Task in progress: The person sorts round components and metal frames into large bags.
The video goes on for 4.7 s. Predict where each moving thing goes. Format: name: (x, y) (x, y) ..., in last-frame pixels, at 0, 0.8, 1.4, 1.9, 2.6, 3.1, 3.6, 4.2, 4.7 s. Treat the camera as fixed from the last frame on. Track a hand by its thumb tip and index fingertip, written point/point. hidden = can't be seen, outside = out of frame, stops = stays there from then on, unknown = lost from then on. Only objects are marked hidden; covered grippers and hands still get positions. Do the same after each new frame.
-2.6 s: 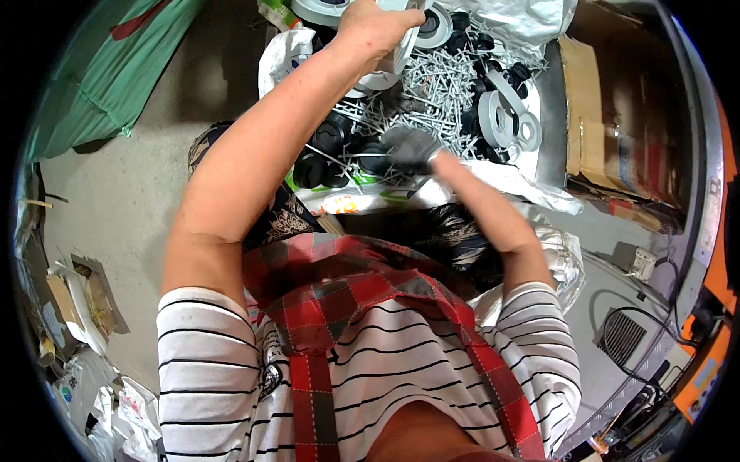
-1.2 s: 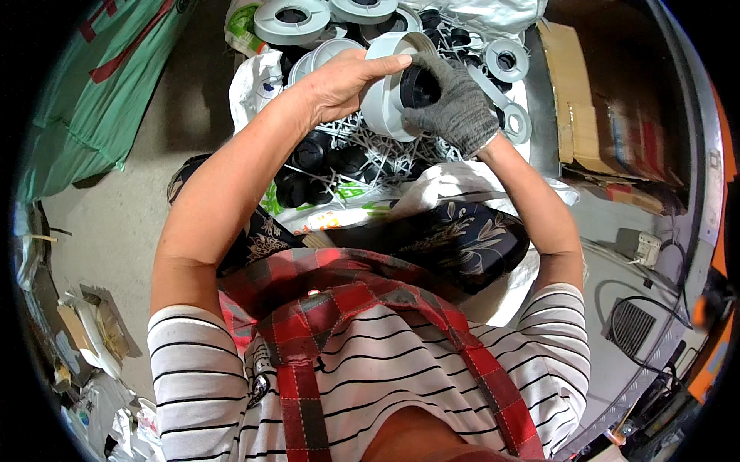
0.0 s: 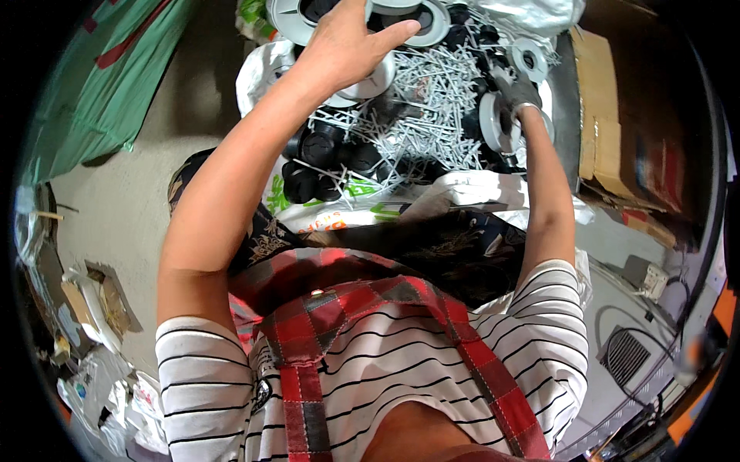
gray plastic spool disc: (506, 102) (388, 7) (404, 79) (411, 91) (343, 18) hidden hidden hidden hidden
gray plastic spool disc: (494, 122) (494, 122) (494, 122) (495, 119) (496, 117) (393, 54) (412, 88) (418, 94) (418, 36)
black threaded cap: hidden (358, 158) (432, 77) (435, 98) hidden hidden hidden hidden hidden
black threaded cap: hidden hidden hidden hidden hidden (473, 105) (437, 83) (445, 91) hidden
left hand: (410, 28)/outside (410, 27)/(390, 17) (425, 40)/(424, 59) (425, 55)/(435, 67) (412, 42)/(383, 9) (393, 42)/(394, 44) (419, 56)/(430, 64) (434, 71)/(443, 79) (411, 87)/(399, 22)
right hand: (491, 79)/(513, 69) (364, 163)/(367, 159) (414, 94)/(442, 59) (428, 125)/(433, 59) (470, 128)/(500, 107) (468, 109)/(468, 91) (435, 111)/(452, 72) (425, 109)/(441, 67) (463, 88)/(465, 92)

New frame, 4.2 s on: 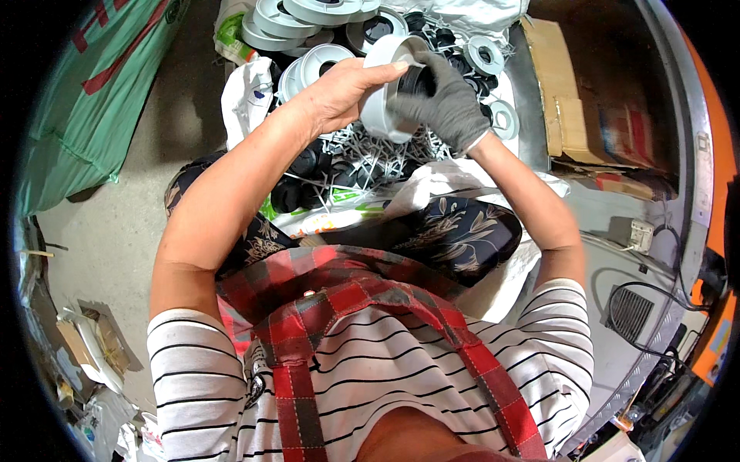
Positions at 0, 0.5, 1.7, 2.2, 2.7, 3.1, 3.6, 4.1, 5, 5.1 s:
gray plastic spool disc: (393, 88) (387, 38) hidden hidden hidden hidden hidden hidden hidden hidden
gray plastic spool disc: (502, 120) (502, 120) (453, 83) (385, 96) (404, 92) (401, 114) (398, 84) (362, 20) outside outside
black threaded cap: hidden hidden (471, 134) (436, 129) (428, 87) (422, 109) (421, 86) (378, 43) outside outside
left hand: (405, 65)/(413, 74) (386, 84)/(371, 29) (397, 91)/(382, 88) (398, 84)/(398, 86) (413, 59)/(420, 74) (412, 60)/(422, 81) (415, 69)/(416, 63) (393, 64)/(385, 10) (371, 67)/(353, 39) (372, 67)/(353, 40)
right hand: (401, 102)/(410, 65) (432, 86)/(435, 90) (472, 126)/(467, 111) (439, 113)/(434, 101) (417, 115)/(426, 63) (433, 135)/(411, 102) (415, 104)/(420, 83) (454, 57)/(440, 73) (389, 118)/(397, 117) (398, 97)/(408, 100)

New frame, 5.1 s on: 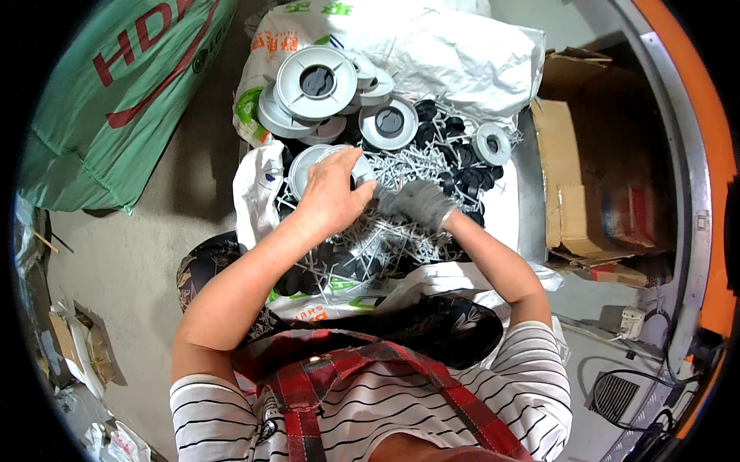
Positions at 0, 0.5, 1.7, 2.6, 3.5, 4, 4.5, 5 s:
bunch of gray plastic sprues: hidden hidden (414, 178) (428, 174) (590, 334) hidden hidden hidden
left hand: (371, 182)/(357, 148) (363, 176)/(348, 146) (310, 202)/(344, 191) (348, 280)/(363, 254) (347, 267)/(367, 242) (345, 273)/(363, 249) (343, 269)/(360, 241) (349, 281)/(367, 251)
right hand: (398, 200)/(408, 202) (463, 16)/(471, 3) (426, 209)/(419, 182) (429, 197)/(433, 175) (592, 353)/(577, 338) (523, 395)/(530, 394) (443, 182)/(456, 165) (435, 177)/(439, 154)

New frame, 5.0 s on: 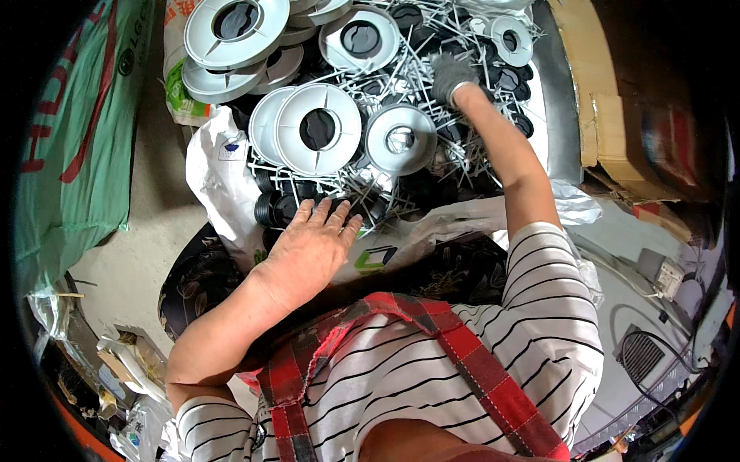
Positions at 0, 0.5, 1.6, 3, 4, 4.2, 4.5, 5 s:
bunch of gray plastic sprues: (425, 72) (416, 80) (642, 329) hidden hidden hidden hidden hidden
bunch of gray plastic sprues: hidden hidden (462, 175) (440, 98) (600, 213) (630, 351) (552, 370) hidden
left hand: (340, 255)/(355, 215) (341, 254)/(355, 217) (325, 236)/(341, 200) (336, 256)/(353, 215) (333, 245)/(348, 204) (320, 238)/(334, 197) (333, 250)/(352, 212) (321, 236)/(333, 198)
right hand: (436, 88)/(437, 59) (422, 90)/(436, 75) (614, 343)/(619, 318) (441, 122)/(469, 97) (583, 136)/(579, 116) (650, 238)/(644, 217) (574, 350)/(579, 346) (474, 178)/(484, 133)

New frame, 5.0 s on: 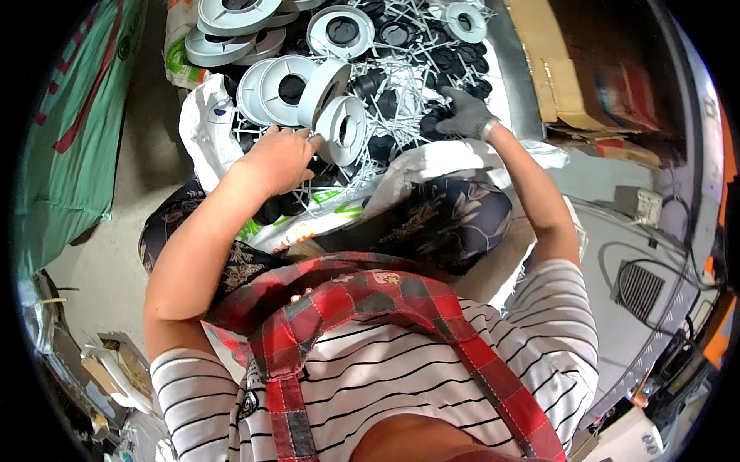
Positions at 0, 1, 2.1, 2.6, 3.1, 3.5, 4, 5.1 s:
bunch of gray plastic sprues: hidden (415, 68) (467, 53) (522, 63) (550, 297) hidden hidden hidden
gray plastic spool disc: (342, 129) (342, 129) (342, 129) (342, 129) (342, 129) (342, 129) (333, 30) (341, 58)
left hand: (303, 175)/(314, 140) (312, 183)/(322, 148) (319, 180)/(329, 143) (317, 161)/(325, 127) (304, 104)/(304, 73) (282, 87)/(274, 73) (259, 72)/(250, 69) (264, 73)/(253, 69)
right hand: (440, 128)/(445, 92) (421, 93)/(428, 85) (445, 59)/(451, 52) (521, 42)/(509, 40) (558, 302)/(562, 284) (387, 132)/(407, 106) (333, 8)/outside (329, 127)/(334, 106)

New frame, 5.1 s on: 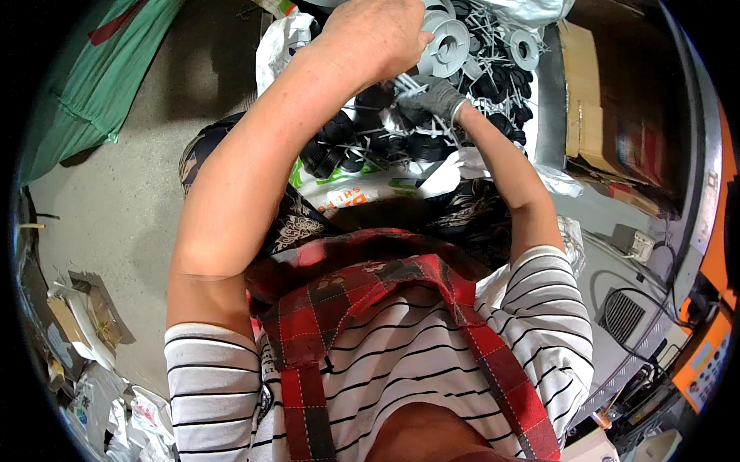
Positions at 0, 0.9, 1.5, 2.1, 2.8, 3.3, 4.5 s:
bunch of gray plastic sprues: (409, 90) (546, 305) hidden hidden hidden hidden hidden
bunch of gray plastic sprues: hidden hidden hidden (431, 114) (412, 128) (398, 152) (455, 105)
left hand: (428, 30)/(409, 21) (438, 51)/(425, 27) (432, 64)/(430, 37) (419, 72)/(418, 45) (438, 54)/(426, 39) (421, 71)/(427, 59) (444, 54)/(434, 34)
right hand: (401, 104)/(404, 86) (565, 303)/(574, 295) (421, 117)/(418, 106) (421, 106)/(450, 100) (414, 142)/(408, 127) (396, 141)/(393, 127) (447, 106)/(453, 102)

